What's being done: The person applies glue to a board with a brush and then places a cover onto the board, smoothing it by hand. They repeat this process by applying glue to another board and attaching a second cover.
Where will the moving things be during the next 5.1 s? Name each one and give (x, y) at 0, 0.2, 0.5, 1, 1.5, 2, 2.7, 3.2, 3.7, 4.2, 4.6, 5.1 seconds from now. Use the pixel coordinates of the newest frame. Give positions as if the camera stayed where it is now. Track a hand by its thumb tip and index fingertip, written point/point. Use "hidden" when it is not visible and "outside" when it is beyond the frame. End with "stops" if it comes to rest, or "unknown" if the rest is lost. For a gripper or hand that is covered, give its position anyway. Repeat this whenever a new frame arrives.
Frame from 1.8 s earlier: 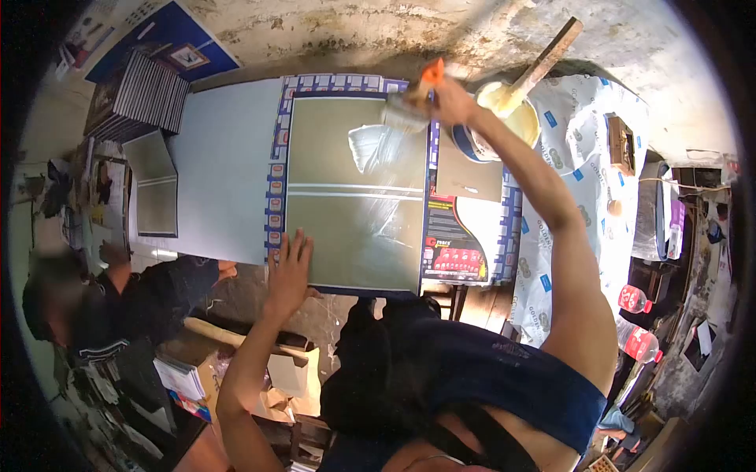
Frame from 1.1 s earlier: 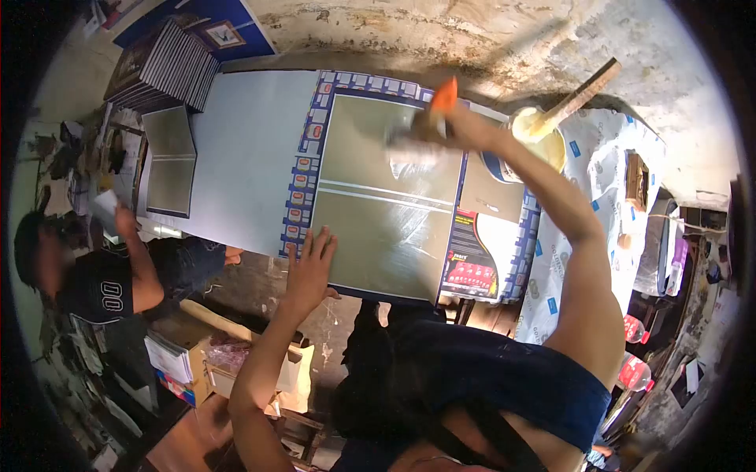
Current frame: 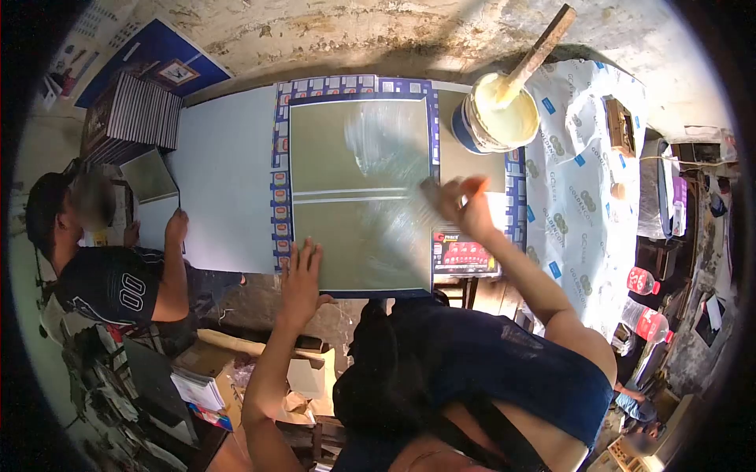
wide glue brush with orange handle: (449, 194) (441, 221) (426, 133) (346, 101) (274, 69) (287, 127) (333, 214) (372, 165) (304, 121) (263, 152) (317, 171) (410, 126)
left hand: (328, 299)/(318, 247) (329, 300)/(318, 247) (329, 301)/(318, 248) (329, 301)/(317, 248) (330, 302)/(317, 250) (329, 302)/(311, 248) (326, 298)/(304, 256) stops
right hand: (443, 204)/(444, 199) (433, 235)/(439, 233) (424, 144)/(424, 137) (338, 108)/(345, 101) (277, 86)/(286, 71) (292, 137)/(284, 127) (341, 217)/(329, 210) (379, 177)/(368, 166) (297, 123)/(304, 113) (269, 175)/(268, 160) (323, 175)/(312, 164) (382, 132)/(393, 121)

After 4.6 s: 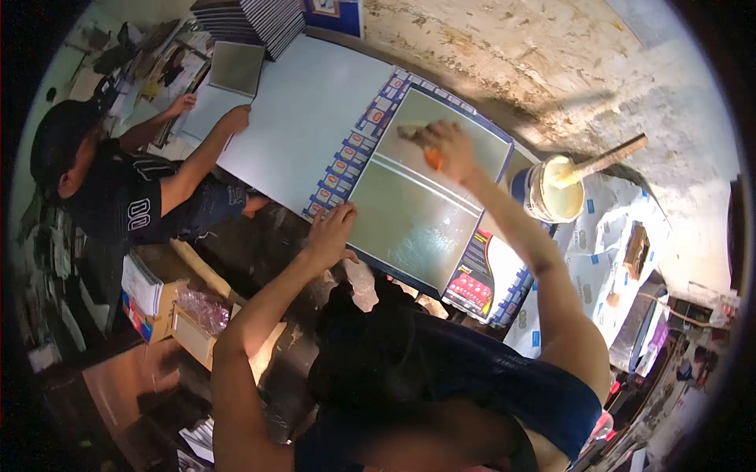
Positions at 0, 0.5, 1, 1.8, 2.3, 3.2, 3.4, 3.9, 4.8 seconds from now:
wide glue brush with orange handle: (422, 144) (510, 154) (463, 180) (475, 325) (431, 294) (328, 234) (405, 197) (370, 210) (344, 292)
left hand: (352, 257)/(354, 211) (356, 258)/(356, 209) (356, 259)/(354, 214) (357, 262)/(351, 218) (423, 151)/(418, 145) (457, 147)/(444, 131) (458, 149)/(447, 138) (451, 148)/(447, 138) (443, 141)/(449, 134)
right hand: (424, 150)/(422, 137) (490, 146)/(499, 144) (462, 175)/(474, 187) (479, 316)/(476, 320) (426, 288)/(438, 285) (335, 241)/(329, 224) (406, 203)/(404, 191) (371, 220)/(371, 204) (342, 305)/(340, 292)

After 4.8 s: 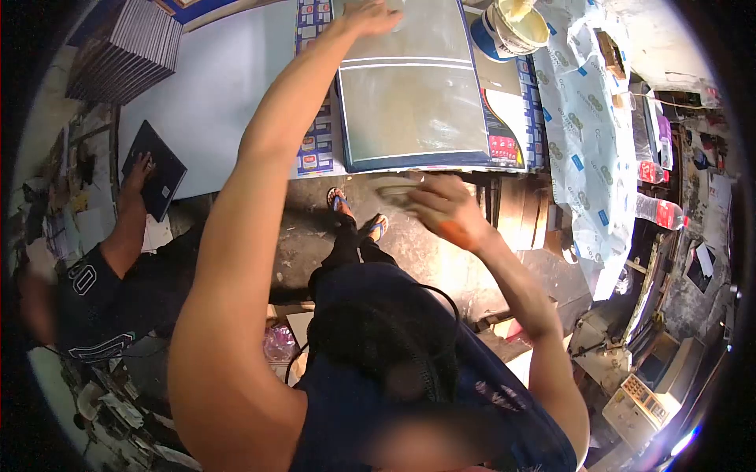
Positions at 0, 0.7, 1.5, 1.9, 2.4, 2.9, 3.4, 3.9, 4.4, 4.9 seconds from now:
wide glue brush with orange handle: (413, 198) (479, 164) (408, 104) (514, 133) (567, 110) outside outside outside (407, 17) (501, 66)
left hand: (401, 16)/(398, 10) (360, 196)/(358, 162) (362, 191)/(357, 163) (363, 191)/(360, 164) (406, 164)/(395, 144) (457, 143)/(441, 131) (456, 145)/(437, 134) (452, 149)/(435, 133) (405, 159)/(372, 139) (391, 160)/(367, 139)
right hand: (420, 214)/(409, 201) (474, 153)/(484, 164) (406, 104)/(420, 95) (508, 128)/(513, 130) (568, 103)/(568, 109) outside outside outside (407, 29)/(401, 19) (502, 76)/(498, 68)

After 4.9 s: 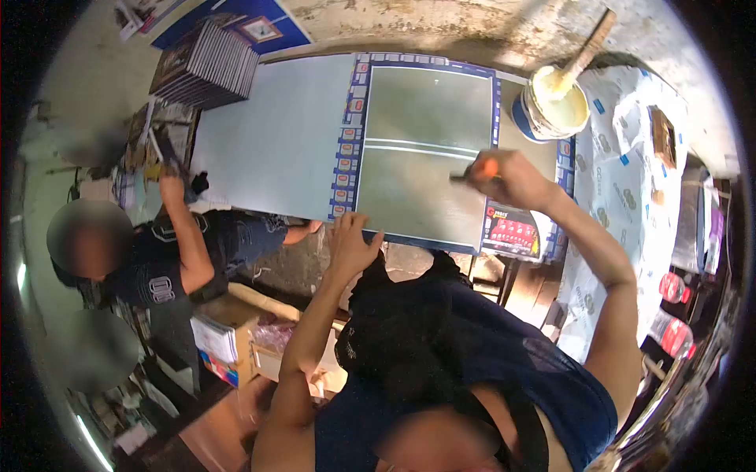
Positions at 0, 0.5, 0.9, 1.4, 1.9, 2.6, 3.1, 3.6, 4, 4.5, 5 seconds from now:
wide glue brush with orange handle: (476, 175) (438, 213) (415, 236) (516, 358) (502, 362) (553, 317) (389, 106) (349, 45) (355, 127) (464, 186) (516, 342)
grey book cover board with navy edges: (425, 149) (425, 149) (425, 149) (425, 149) (430, 145) (397, 145) stops
left hand: (379, 238)/(364, 216) (364, 244)/(361, 217) (360, 239)/(359, 221) (360, 143)/(358, 145) (371, 135)/(358, 125) (348, 206)/(342, 185) (352, 241)/(348, 219) (352, 240)/(349, 217) (361, 208)/(348, 184) (365, 213)/(349, 191) (328, 141)/(325, 135)
right hand: (473, 186)/(474, 175) (440, 206)/(448, 215) (421, 236)/(430, 240) (524, 360)/(525, 360) (509, 366)/(510, 366) (553, 329)/(561, 309) (384, 108)/(384, 97) (342, 52)/(353, 44) (342, 129)/(354, 124) (458, 182)/(468, 186) (523, 342)/(526, 343)

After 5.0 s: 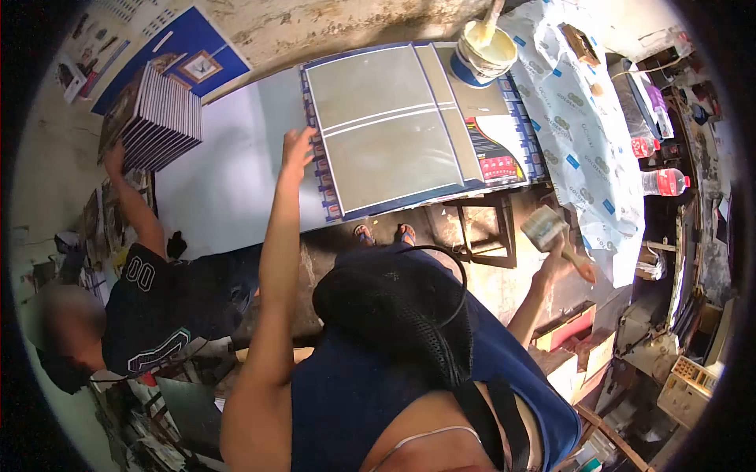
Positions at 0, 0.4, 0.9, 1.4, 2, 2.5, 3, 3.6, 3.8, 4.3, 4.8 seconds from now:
wide glue brush with orange handle: (555, 238) (541, 265) (562, 288) (581, 232) (584, 114) (534, 28) (487, 40) (504, 19) (493, 25) outside (397, 65)
grey book cover board with navy edges: (379, 119) (378, 118) (293, 161) (187, 180) stops
left hand: (313, 132)/(305, 132) (321, 131)/(301, 118) (238, 184)/(227, 176) (348, 138)/(314, 91) (372, 137)/(372, 107) (386, 141)/(361, 103) (385, 319)/(366, 327) (392, 310)/(374, 314) (394, 309)/(376, 312) (388, 192)/(361, 176) (386, 203)/(365, 153)
right hand: (561, 233)/(563, 235) (547, 259)/(546, 261) (566, 284)/(567, 289) (590, 230)/(588, 226) (591, 109)/(588, 109) (533, 25)/(536, 26) (484, 39)/(490, 40) (497, 8)/(502, 13) (484, 19)/(489, 21) (466, 3)/outside (390, 59)/(399, 55)

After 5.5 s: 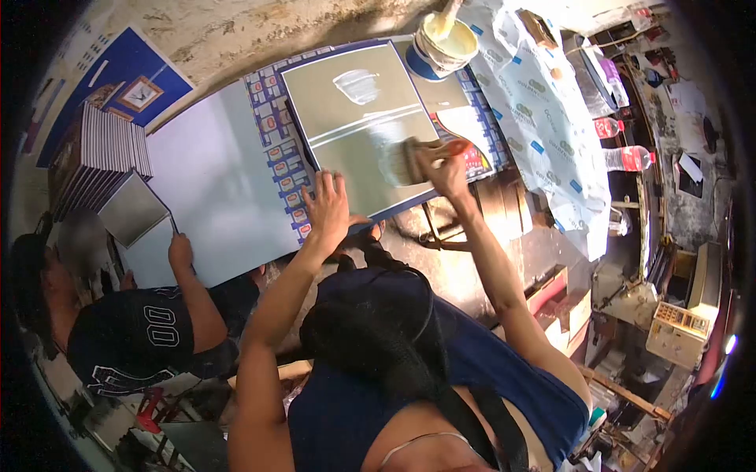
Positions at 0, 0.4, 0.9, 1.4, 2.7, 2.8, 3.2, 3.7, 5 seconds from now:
wide glue brush with orange handle: (428, 156) (416, 179) (405, 134) (513, 56) (376, 26) (389, 21) (421, 57) (398, 41) (285, 23)
left hand: (367, 220)/(338, 173) (365, 220)/(338, 175) (368, 220)/(339, 174) (365, 223)/(339, 176) (402, 220)/(377, 203) stops
right hand: (424, 151)/(430, 143) (411, 176)/(419, 170) (404, 126)/(412, 126) (520, 53)/(518, 54) (375, 37)/(373, 25) (386, 33)/(383, 22) (423, 63)/(419, 58) (400, 45)/(392, 37) (291, 37)/(293, 30)

